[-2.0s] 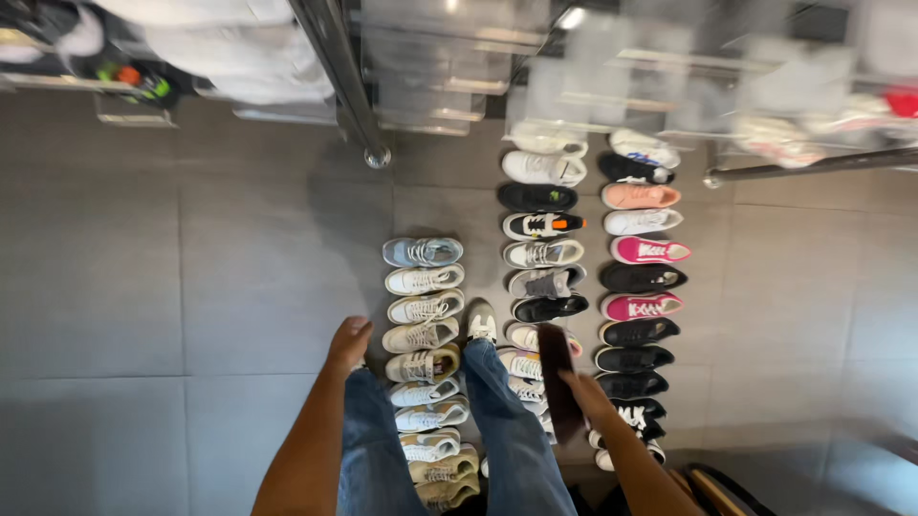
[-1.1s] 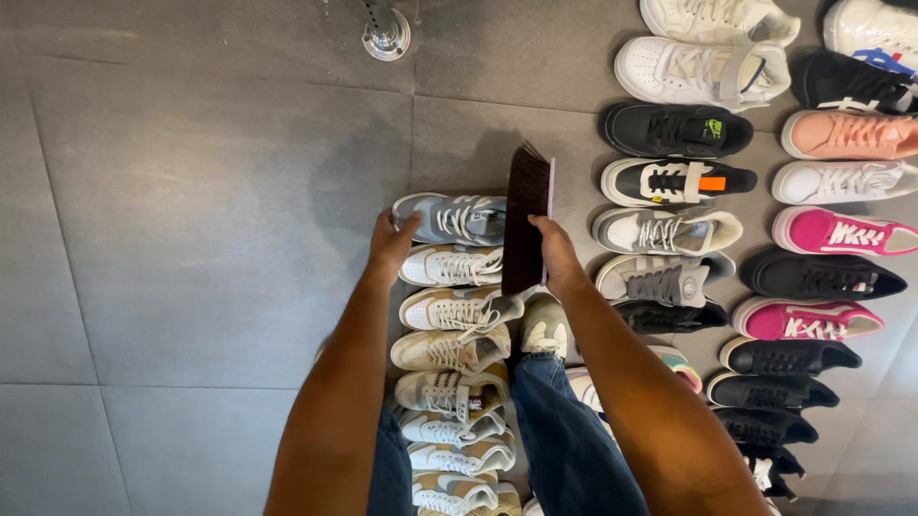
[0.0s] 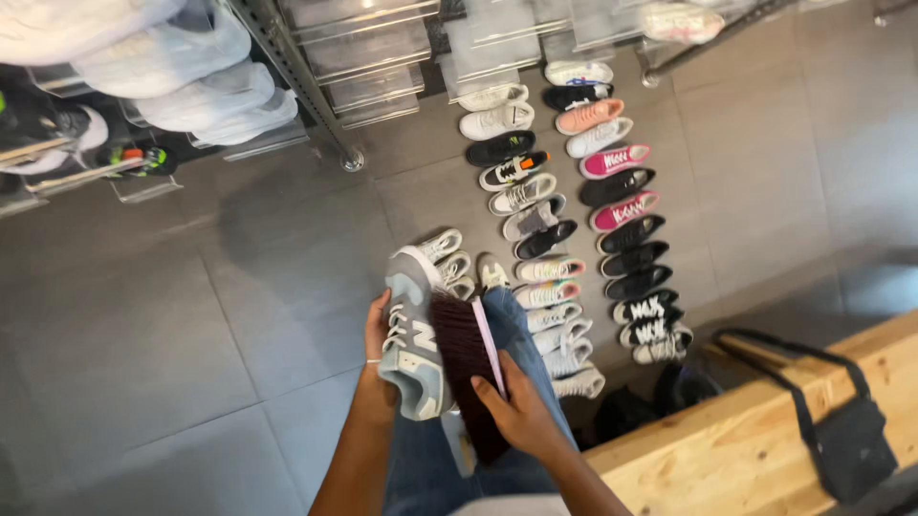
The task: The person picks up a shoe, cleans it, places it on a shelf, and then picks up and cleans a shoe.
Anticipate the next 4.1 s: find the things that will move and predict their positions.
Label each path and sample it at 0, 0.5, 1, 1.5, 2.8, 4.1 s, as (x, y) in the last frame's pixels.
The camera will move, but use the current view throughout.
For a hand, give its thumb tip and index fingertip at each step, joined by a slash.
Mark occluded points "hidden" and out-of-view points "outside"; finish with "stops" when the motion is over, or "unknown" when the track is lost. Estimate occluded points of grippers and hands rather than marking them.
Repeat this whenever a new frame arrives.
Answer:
light blue and grey sneaker: (412, 334) (398, 430) (388, 339) (357, 360) (496, 380) (514, 396)
lilac hand brush with dark bristles: (469, 373) (448, 394) (478, 454) (734, 402) (573, 393) (594, 420)
left hand: (392, 298)/(420, 294) (398, 370)/(426, 381) (356, 310)/(390, 320) (320, 338)/(343, 352) (483, 389)/(499, 379) (502, 414)/(523, 400)
right hand: (477, 384)/(475, 378) (443, 414)/(462, 385) (480, 476)/(480, 444) (739, 415)/(726, 409) (587, 392)/(571, 375) (603, 433)/(598, 413)

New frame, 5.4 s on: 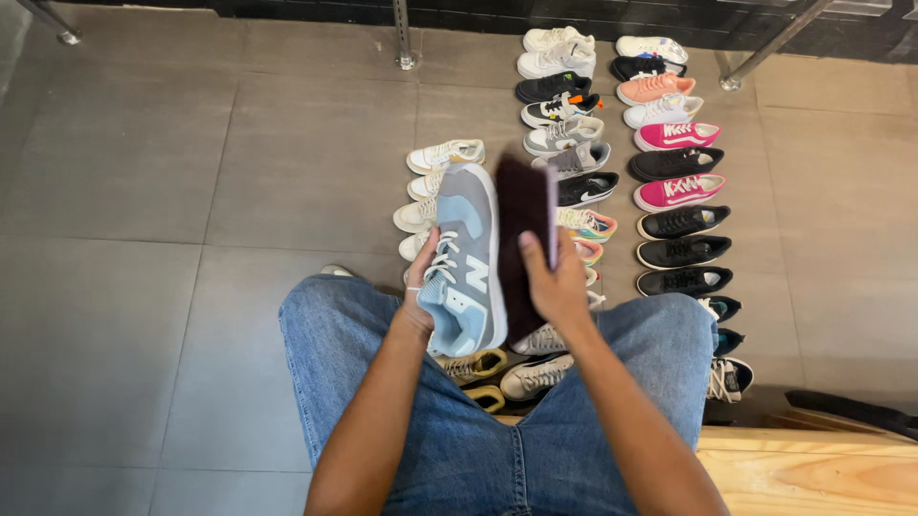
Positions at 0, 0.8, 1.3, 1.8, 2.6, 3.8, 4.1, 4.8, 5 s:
light blue and grey sneaker: (463, 261) (461, 257) (465, 273) (475, 258) (490, 269) (488, 268) (476, 265) (451, 245) (455, 252)
lilac hand brush with dark bristles: (526, 244) (551, 234) (518, 242) (562, 195) (541, 211) (583, 201) (566, 223) (526, 275) (535, 266)
left hand: (440, 240)/(474, 241) (437, 238)/(469, 241) (476, 228)/(460, 214) (471, 235)/(468, 230) (501, 246)/(491, 236) (479, 253)/(481, 229) (460, 250)/(475, 242) (426, 229)/(458, 232) (433, 232)/(462, 238)
right hand: (528, 247)/(533, 249) (549, 241)/(552, 239) (519, 250)/(530, 220) (565, 202)/(584, 180) (534, 226)/(555, 199) (577, 204)/(590, 187) (563, 224)/(572, 216) (524, 273)/(527, 258) (532, 269)/(541, 257)

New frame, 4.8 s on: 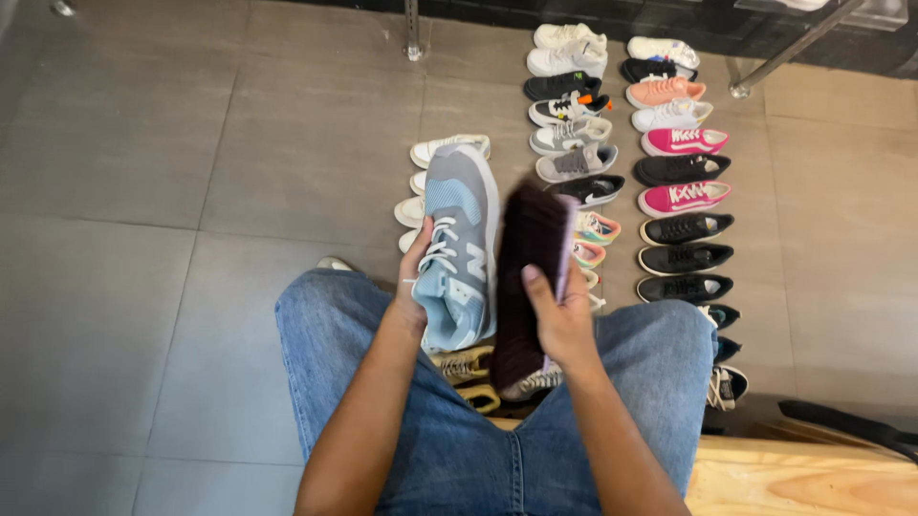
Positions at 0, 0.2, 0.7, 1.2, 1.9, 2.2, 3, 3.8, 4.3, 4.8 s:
light blue and grey sneaker: (458, 248) (462, 256) (456, 241) (487, 240) (450, 238) (439, 232) (486, 282) stops
lilac hand brush with dark bristles: (534, 282) (542, 273) (534, 290) (552, 304) (507, 281) (507, 279) (563, 268) (567, 264) (551, 275) (539, 277)
left hand: (432, 231)/(465, 235) (440, 235)/(469, 242) (434, 219)/(460, 234) (453, 252)/(440, 218) (462, 240)/(430, 231) (461, 235)/(416, 222) (482, 256)/(476, 220) (488, 261)/(488, 225) (481, 225)/(469, 230) (473, 238)/(486, 252)
right hand: (532, 280)/(534, 265) (539, 276)/(548, 264) (538, 275)/(536, 275) (547, 272)/(523, 277) (511, 281)/(542, 225) (509, 286)/(542, 228) (565, 264)/(583, 232) (574, 252)/(572, 256) (556, 257)/(537, 259) (533, 274)/(547, 258)

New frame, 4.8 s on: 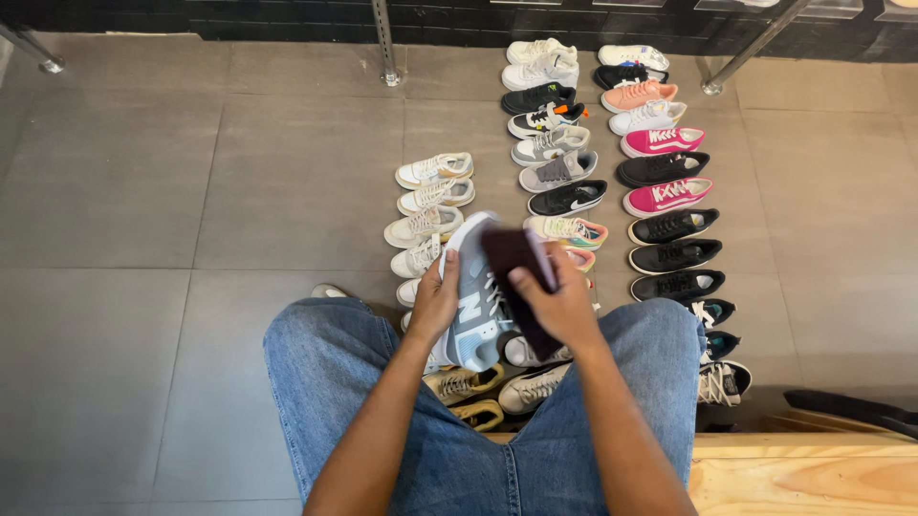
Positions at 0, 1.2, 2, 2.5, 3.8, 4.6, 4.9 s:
light blue and grey sneaker: (472, 294) (474, 304) (477, 289) (489, 285) (433, 273) (422, 280) (432, 287)
lilac hand brush with dark bristles: (522, 284) (501, 286) (531, 277) (561, 264) (504, 328) (531, 291) (487, 300)
left hand: (453, 252)/(470, 264) (454, 254)/(479, 282) (480, 283)/(473, 255) (501, 303)/(485, 264) (372, 251)/(417, 236) (358, 261)/(385, 243) (417, 293)/(409, 258)
right hand: (516, 281)/(529, 265) (495, 312)/(521, 291) (524, 281)/(549, 272) (554, 259)/(575, 263) (507, 276)/(484, 322) (525, 279)/(533, 286) (483, 313)/(507, 310)

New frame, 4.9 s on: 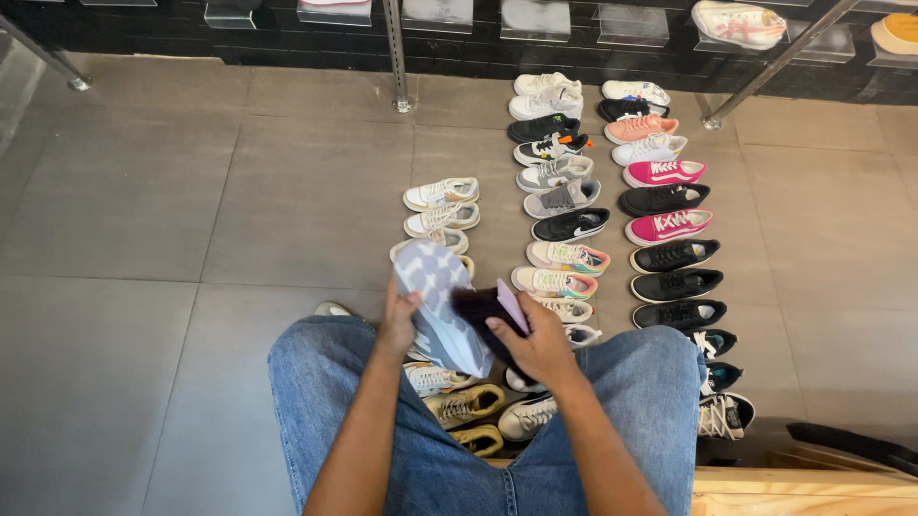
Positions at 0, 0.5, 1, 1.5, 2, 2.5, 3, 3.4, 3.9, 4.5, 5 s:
light blue and grey sneaker: (438, 304) (432, 297) (449, 337) (452, 323) (432, 297) (434, 304) (442, 312) (447, 308) (398, 280) (389, 280) (390, 279)
lilac hand brush with dark bristles: (492, 318) (478, 317) (427, 277) (465, 288) (501, 310) (463, 300) (522, 349) (528, 333) (457, 308) (484, 306) (465, 309)
left hand: (423, 309)/(416, 275) (401, 300)/(420, 258) (437, 275)/(440, 259) (453, 315)/(447, 262) (385, 305)/(404, 257) (405, 287)/(414, 256) (354, 285)/(404, 258) (399, 270)/(418, 259) (376, 279)/(361, 267) (351, 281)/(326, 272) (369, 278)/(340, 270)
right hand: (488, 331)/(511, 329) (477, 333)/(501, 331) (424, 300)/(462, 284) (463, 302)/(484, 292) (499, 313)/(516, 319) (462, 316)/(488, 303) (514, 299)/(487, 328) (526, 288)/(497, 308) (469, 334)/(469, 298) (479, 318)/(491, 279) (471, 327)/(480, 290)

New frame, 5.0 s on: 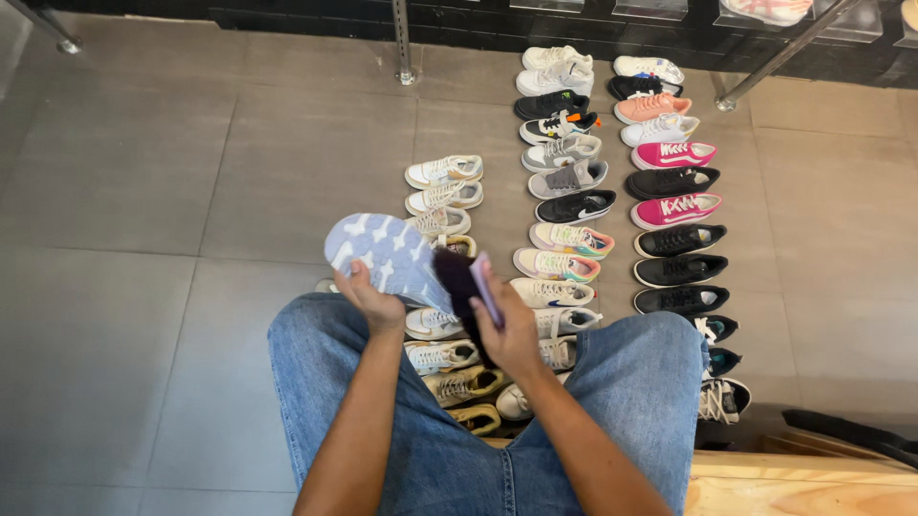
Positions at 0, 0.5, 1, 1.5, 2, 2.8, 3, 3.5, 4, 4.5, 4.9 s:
light blue and grey sneaker: (392, 261) (404, 267) (484, 331) (392, 265) (478, 321) (455, 306) (398, 263) (437, 291) (367, 256) (438, 251) (447, 259)
lilac hand brush with dark bristles: (468, 294) (505, 290) (553, 259) (461, 304) (494, 203) (421, 188) (424, 281) (431, 224) (478, 315) (520, 296) (540, 275)
left hand: (370, 259)/(340, 250) (363, 264)/(348, 242) (514, 306)/(520, 277) (335, 245)/(371, 224) (484, 290)/(485, 258) (432, 267)/(432, 234) (383, 248)/(383, 232) (431, 277)/(419, 236) (296, 259)/(314, 226) (394, 247)/(385, 232) (470, 270)/(433, 251)
right hand: (473, 311)/(483, 275) (509, 285)/(530, 248) (550, 263)/(594, 226) (465, 331)/(473, 286) (492, 209)/(525, 149) (427, 217)/(437, 156) (430, 306)/(433, 260) (431, 241)/(446, 185) (470, 329)/(487, 289) (537, 259)/(506, 281) (559, 256)/(545, 256)

